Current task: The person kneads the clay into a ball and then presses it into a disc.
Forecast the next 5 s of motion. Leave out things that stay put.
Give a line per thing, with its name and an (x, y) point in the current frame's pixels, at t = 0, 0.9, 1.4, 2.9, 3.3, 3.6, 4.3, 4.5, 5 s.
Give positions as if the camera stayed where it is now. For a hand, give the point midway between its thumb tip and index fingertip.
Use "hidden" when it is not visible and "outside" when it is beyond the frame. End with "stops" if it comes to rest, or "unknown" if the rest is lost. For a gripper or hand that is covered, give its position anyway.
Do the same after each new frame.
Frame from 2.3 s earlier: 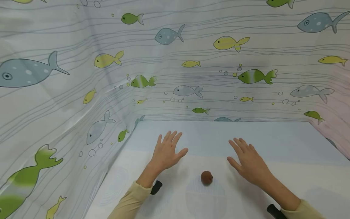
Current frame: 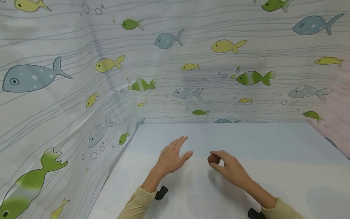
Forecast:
brown clay ball: (213, 160) (212, 145) (210, 147) (220, 151) (215, 152) (211, 153) (205, 154) (206, 154) (210, 153)
left hand: (186, 145) (205, 137) (208, 130) (215, 144) (211, 139) (203, 133) (196, 129) (198, 130) (204, 134)
right hand: (208, 160) (206, 145) (202, 146) (226, 128) (215, 137) (209, 140) (208, 146) (210, 144) (215, 137)

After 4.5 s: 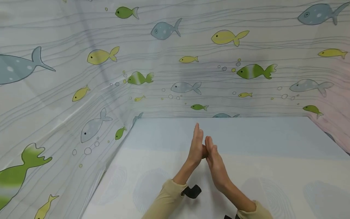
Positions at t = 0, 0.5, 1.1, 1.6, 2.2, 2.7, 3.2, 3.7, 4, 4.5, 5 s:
brown clay ball: (204, 151) (208, 151) (214, 151) (213, 151) (205, 152) (204, 155) (200, 155) (201, 155) (204, 154) (209, 151) (213, 151)
left hand: (196, 127) (202, 130) (208, 134) (204, 134) (198, 128) (196, 126) (190, 124) (190, 127) (196, 129) (201, 133) (205, 135)
right hand: (208, 141) (213, 134) (221, 129) (218, 131) (208, 137) (206, 142) (205, 147) (207, 146) (209, 142) (214, 134) (218, 129)

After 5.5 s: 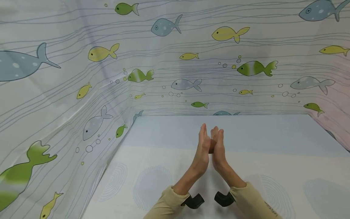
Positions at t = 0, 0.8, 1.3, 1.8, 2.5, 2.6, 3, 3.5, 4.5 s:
brown clay ball: (212, 147) (202, 148) (199, 148) (200, 147) (207, 145) (209, 146) (210, 147) (212, 145) (209, 148)
left hand: (202, 130) (192, 123) unknown
right hand: (216, 128) (205, 135) (203, 138) (206, 135) (207, 131) (211, 126) (217, 125) (219, 123) (205, 134)

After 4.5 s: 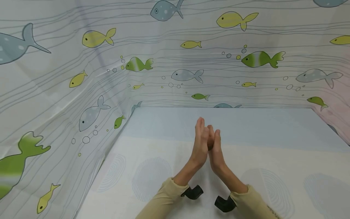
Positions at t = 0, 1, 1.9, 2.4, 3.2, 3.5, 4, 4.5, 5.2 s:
brown clay ball: (210, 144) (199, 143) (199, 145) (210, 144) (213, 144) (214, 141) (211, 142) (206, 143) (201, 143)
right hand: (207, 128) (202, 136) (199, 140) (209, 134) (214, 129) (219, 121) (212, 133) (210, 131) (208, 136)

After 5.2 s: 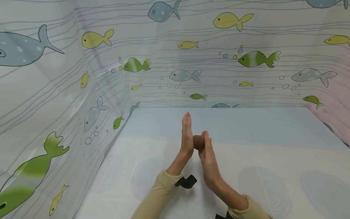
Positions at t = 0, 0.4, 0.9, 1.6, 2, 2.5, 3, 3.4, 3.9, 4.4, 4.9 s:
brown clay ball: (199, 142) (207, 143) (212, 142) (217, 140) (211, 142) (204, 143) (202, 142) (201, 142) (213, 142) (215, 140) (206, 141)
left hand: (185, 115) (197, 123) (204, 126) (209, 127) (202, 123) (193, 118) (190, 115) (190, 116) (204, 125) (205, 126) (196, 121)
right hand: (205, 135) (203, 134) (218, 121) (223, 121) (214, 128) (208, 134) (200, 139) (200, 137) (217, 123) (219, 122) (209, 127)

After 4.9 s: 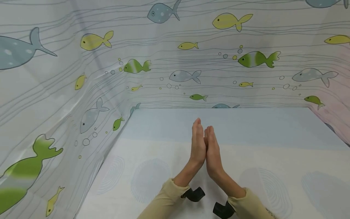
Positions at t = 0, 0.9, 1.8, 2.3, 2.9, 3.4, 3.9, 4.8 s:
brown clay ball: (206, 142) (199, 141) (213, 143) (213, 141) (204, 143) (200, 144) (200, 144) (208, 141)
left hand: (196, 122) (184, 116) (204, 128) (202, 126) (192, 120) (186, 118) (189, 121) (198, 128)
right hand: (208, 128) (201, 135) (219, 123) (220, 123) (204, 130) (206, 134) (206, 130) (216, 119)

